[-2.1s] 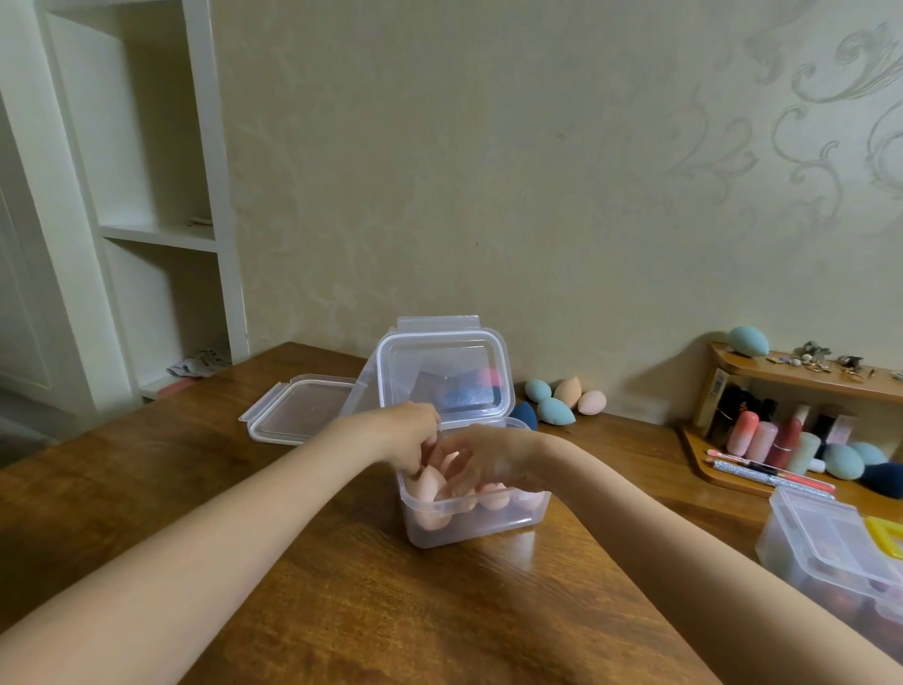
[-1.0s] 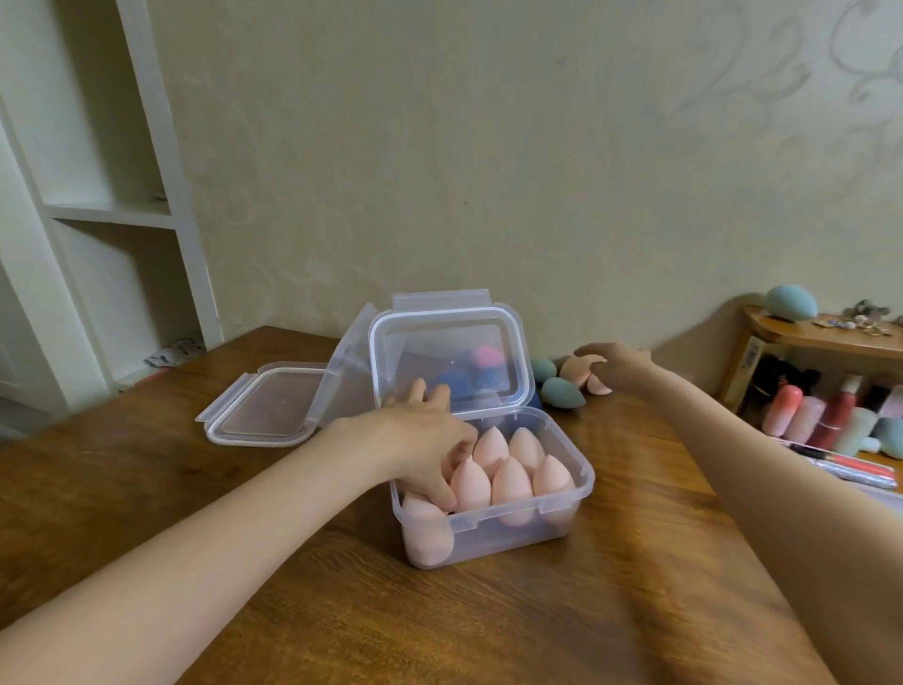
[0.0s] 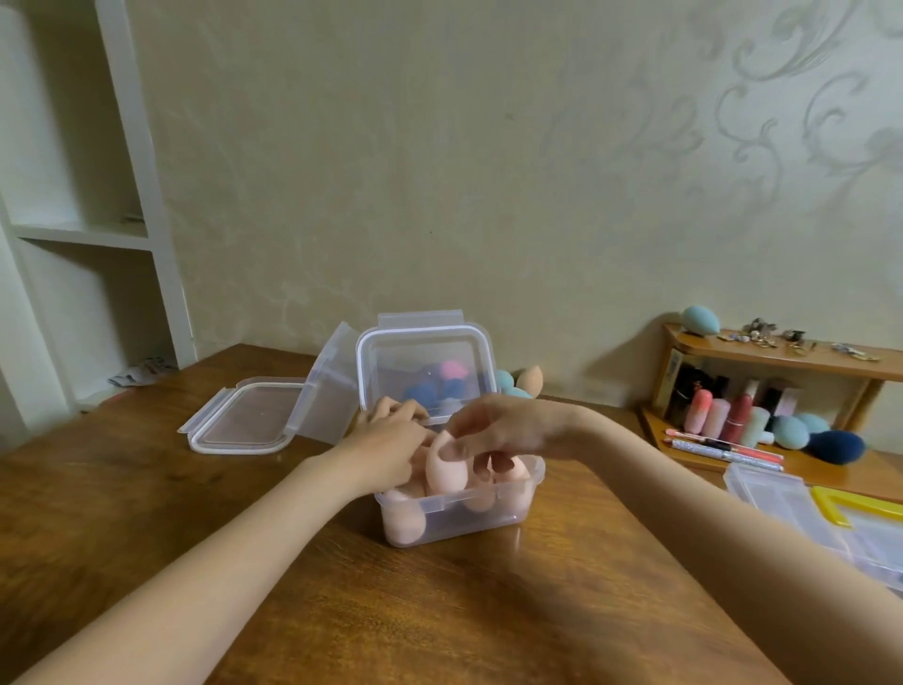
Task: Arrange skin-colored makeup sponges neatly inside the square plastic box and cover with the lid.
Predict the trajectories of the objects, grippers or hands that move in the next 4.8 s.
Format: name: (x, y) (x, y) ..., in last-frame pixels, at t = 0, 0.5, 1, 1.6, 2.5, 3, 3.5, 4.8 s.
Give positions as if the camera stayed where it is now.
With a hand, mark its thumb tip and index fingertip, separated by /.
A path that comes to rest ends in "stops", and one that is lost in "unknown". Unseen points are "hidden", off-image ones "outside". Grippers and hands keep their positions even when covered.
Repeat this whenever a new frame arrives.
pale pink makeup sponge: (446, 465) (444, 508) (418, 518) stops
peach makeup sponge: (529, 381) (529, 381) (533, 382) (507, 382) (477, 507) (455, 510) stops
hot pink makeup sponge: (453, 370) (453, 370) (453, 370) (453, 370) (453, 370) (453, 370) (449, 365) (482, 500)
left hand: (409, 449)/(445, 434) (423, 442)/(439, 437) (442, 458)/(443, 453) (479, 459)/(480, 456) (455, 476)/(446, 466) (432, 470)/(394, 457) (425, 467)/(392, 448) (456, 472)/(456, 461)
right hand: (444, 453)/(450, 463) (433, 497)/(442, 490) (529, 381)/(522, 374) (507, 365)/(499, 361) (453, 483)/(469, 485) (514, 358)/(499, 360) (446, 362)/(442, 362) (480, 498)/(474, 486)

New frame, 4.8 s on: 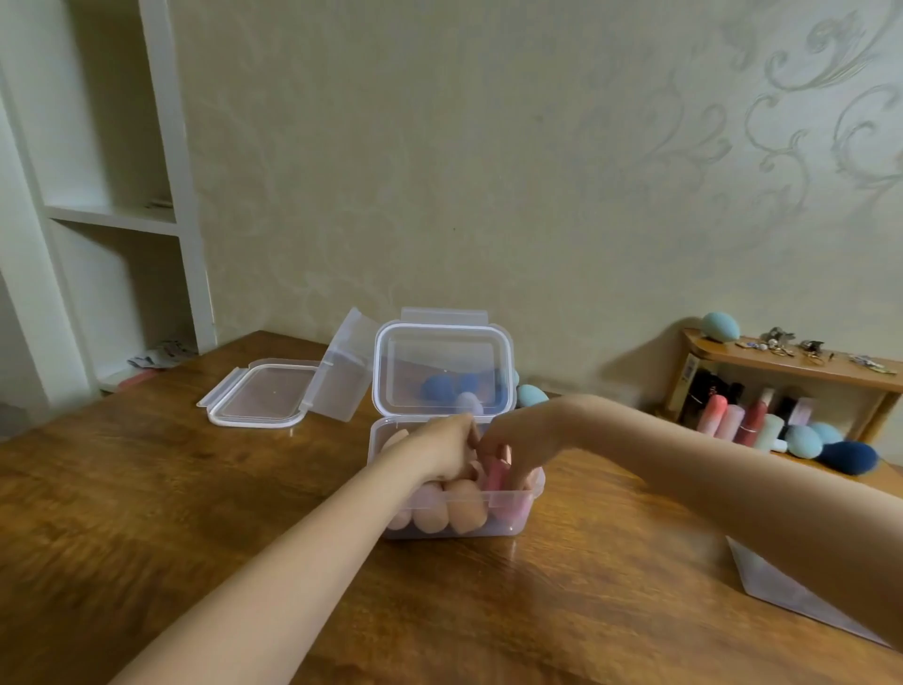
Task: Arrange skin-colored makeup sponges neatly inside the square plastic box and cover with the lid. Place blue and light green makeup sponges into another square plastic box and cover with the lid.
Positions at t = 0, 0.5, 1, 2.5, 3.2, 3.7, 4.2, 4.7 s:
square clear lidded box: (456, 494) (456, 494) (456, 494) (487, 501) (483, 475) (486, 466) (738, 408) (815, 462)
hot pink makeup sponge: (501, 491) (509, 507) (511, 519) (547, 545) stops
left hand: (475, 464)/(475, 453) (480, 475)/(484, 470) (487, 478)/(477, 473) (455, 358)/(419, 321) (459, 545)/(485, 480) (499, 565)/(480, 460) (851, 483)/(803, 402) (580, 424)/(586, 379)
right hand: (500, 489)/(493, 477) (504, 500)/(489, 477) (510, 494)/(493, 488) (569, 371)/(575, 362) (541, 561)/(534, 491) (546, 541)/(560, 496) outside (651, 411)/(636, 393)

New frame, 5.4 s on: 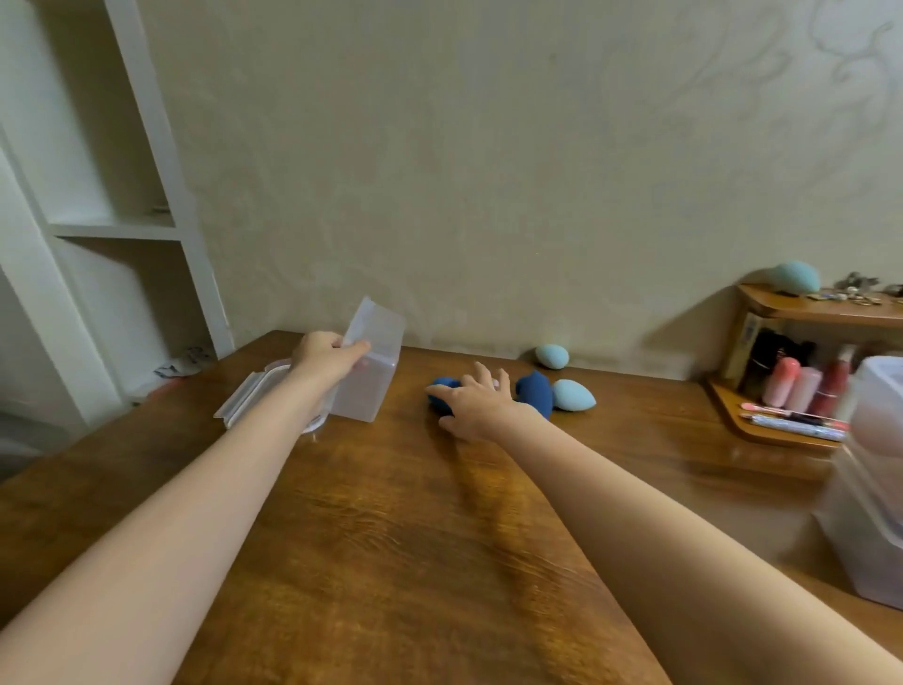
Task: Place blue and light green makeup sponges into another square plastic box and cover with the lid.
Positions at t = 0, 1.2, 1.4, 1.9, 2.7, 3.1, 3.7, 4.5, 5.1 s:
square clear lidded box: (365, 362) (472, 513) stops
dark blue makeup sponge: (443, 394) (403, 475) (409, 489) (391, 474) (393, 485) (397, 485) (397, 489) (405, 486) (408, 501)
dark blue makeup sponge: (533, 394) (533, 394) (533, 394) (533, 394) (529, 395) (507, 324) (440, 469) (446, 473) (461, 473)
dark blue makeup sponge: (528, 397) (528, 397) (528, 397) (528, 397) (528, 397) (528, 397) (528, 397) (535, 399) (502, 473)
left hand: (364, 343)/(361, 359) (388, 474)/(392, 428) (409, 489)/(421, 420) (402, 483)/(407, 416) (415, 462)/(416, 426) (418, 457)/(419, 423) (416, 454)/(429, 407) (415, 464)/(451, 433) (415, 458)/(485, 422)
right hand: (444, 411)/(431, 384) (417, 499)/(402, 448) (433, 488)/(384, 467) (401, 443)/(382, 427) (523, 411)/(529, 385) (489, 332)/(481, 327) (444, 481)/(453, 454) (536, 403)/(533, 395) (513, 470)/(509, 454)

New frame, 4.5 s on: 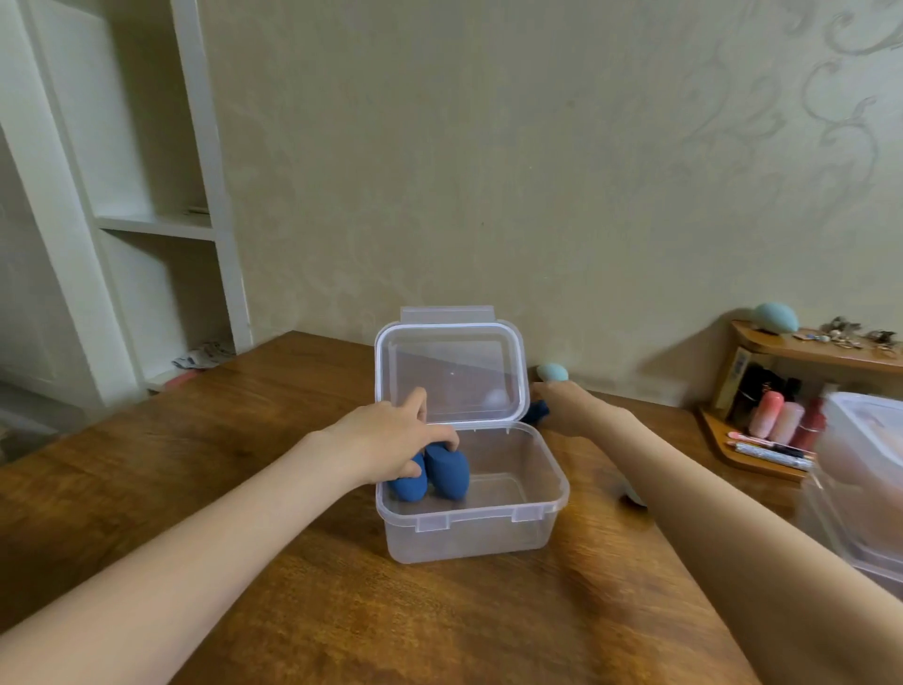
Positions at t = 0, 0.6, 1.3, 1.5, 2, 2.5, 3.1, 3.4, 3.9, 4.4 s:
dark blue makeup sponge: (535, 411) (499, 474) (478, 466) (480, 471) (485, 476) stops
light green makeup sponge: (634, 496) (634, 496) (634, 496) (634, 496) (611, 460) (582, 416) (503, 467) (510, 471) stops
light green makeup sponge: (552, 373) (552, 373) (552, 373) (552, 373) (552, 373) (552, 373) (552, 373) (552, 373) (539, 375) (532, 366)
left hand: (420, 458)/(454, 434) (421, 452)/(487, 425) (417, 457)/(473, 430) (419, 456)/(492, 430) (412, 453)/(486, 448) (412, 451)/(491, 449) (419, 457)/(492, 435) (430, 467)/(490, 428) (436, 475)/(513, 440) (435, 477)/(505, 438)
right hand: (535, 415)/(532, 408) (509, 471)/(506, 457) (483, 478)/(483, 463) (479, 476)/(485, 462) (672, 444)/(663, 432) (563, 441)/(576, 397) (507, 471)/(497, 451) (522, 460)/(515, 461) (539, 403)/(528, 391) (516, 390)/(527, 379)

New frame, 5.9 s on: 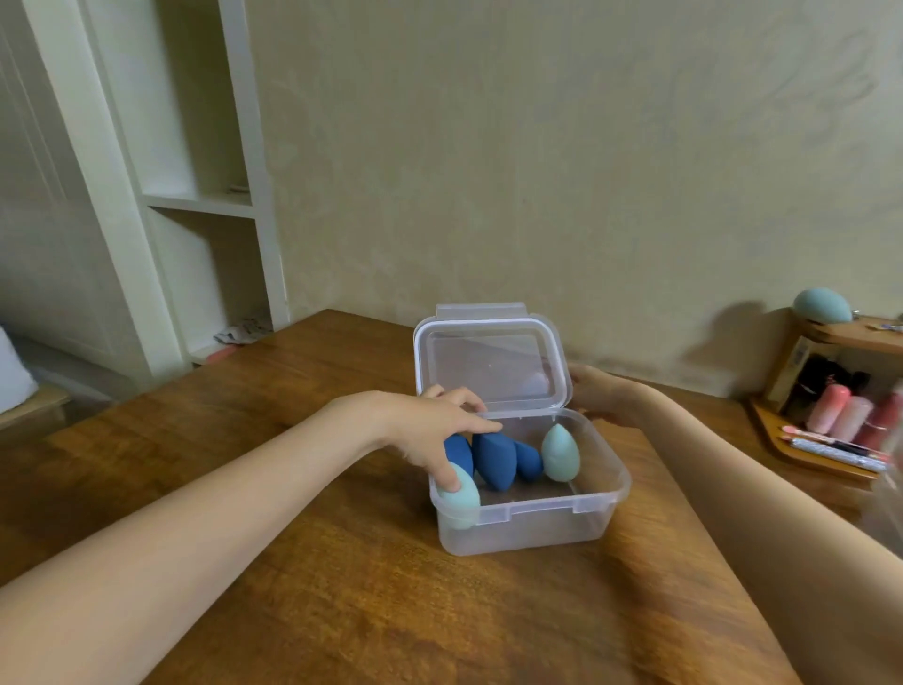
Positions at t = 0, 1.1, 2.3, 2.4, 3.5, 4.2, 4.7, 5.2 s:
square clear lidded box: (528, 486) (641, 508) (680, 506) (683, 507) (741, 485) stops
long clear case with yellow handle: (887, 516) (887, 516) outside outside outside stops
light green makeup sponge: (457, 496) (589, 507) (642, 535) (650, 537) (710, 471) (737, 508) stops
lavender makeup sponge: (559, 387) (615, 483) (721, 478) stops
light green makeup sponge: (823, 305) (823, 305) (823, 305) (823, 305) (837, 297) (719, 464) (682, 462) (704, 478)
left hand: (459, 478)/(506, 418) (579, 478)/(608, 426) (630, 483)/(634, 431) (635, 484)/(639, 431) (677, 456)/(688, 415) (640, 444)/(683, 419) (640, 450)/(667, 437) (633, 433)/(665, 406)
right hand: (534, 400)/(522, 387) (614, 489)/(622, 490) (871, 540)/(868, 506) (898, 549)/(893, 515) (803, 301)/(797, 286) (687, 461)/(664, 462) (645, 460)/(644, 464) (623, 450)/(622, 443)

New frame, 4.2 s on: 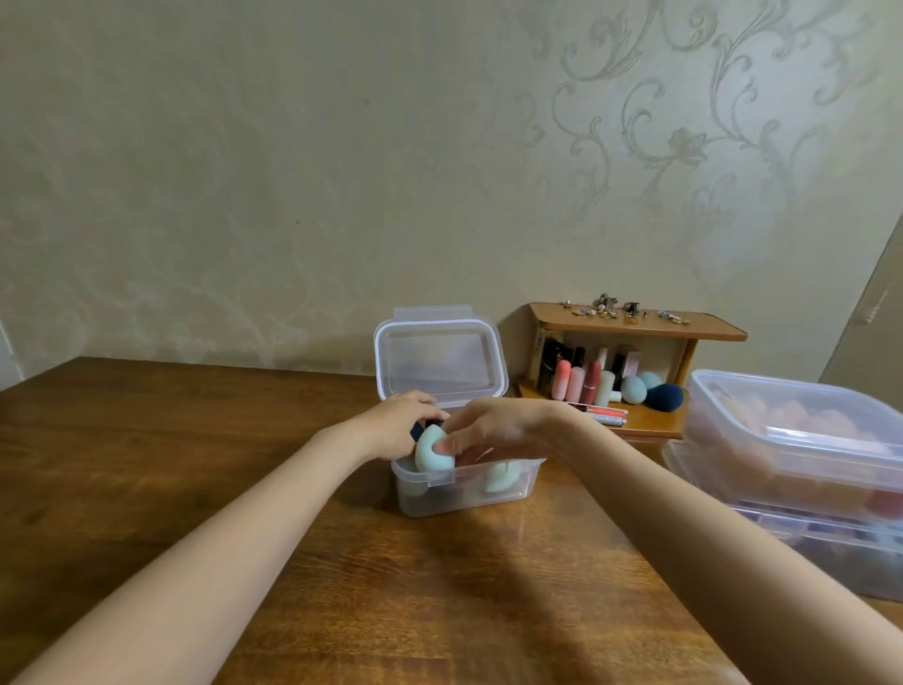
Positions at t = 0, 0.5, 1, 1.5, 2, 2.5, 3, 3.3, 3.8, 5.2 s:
square clear lidded box: (466, 469) (466, 469) (466, 469) (466, 469) (466, 469) (466, 469) (474, 465) (494, 463) stops
light green makeup sponge: (502, 476) (502, 476) (502, 476) (502, 476) (490, 456) (510, 432) (501, 431) (518, 432) (518, 432) hidden
light green makeup sponge: (433, 449) (412, 455) (443, 466) stops
light green makeup sponge: (634, 390) (634, 390) (634, 390) (634, 390) (634, 390) (634, 390) (634, 390) (634, 390) (634, 390) (514, 449)
left hand: (415, 440)/(450, 410) (408, 447)/(436, 429) (408, 432)/(436, 402) (412, 455)/(434, 422) (450, 444)/(462, 425) (456, 444)/(456, 436) (457, 440)/(477, 406) (453, 437)/(477, 417) (468, 440)/(490, 422) (482, 446)/(499, 418)
right hand: (437, 449)/(429, 452) (413, 455)/(420, 458) (397, 450)/(403, 442) (419, 467)/(422, 458) (499, 448)/(480, 444) (502, 430)/(503, 418) (504, 421)/(499, 408) (567, 407)/(559, 395) (669, 443)/(665, 436) (511, 447)/(523, 449)

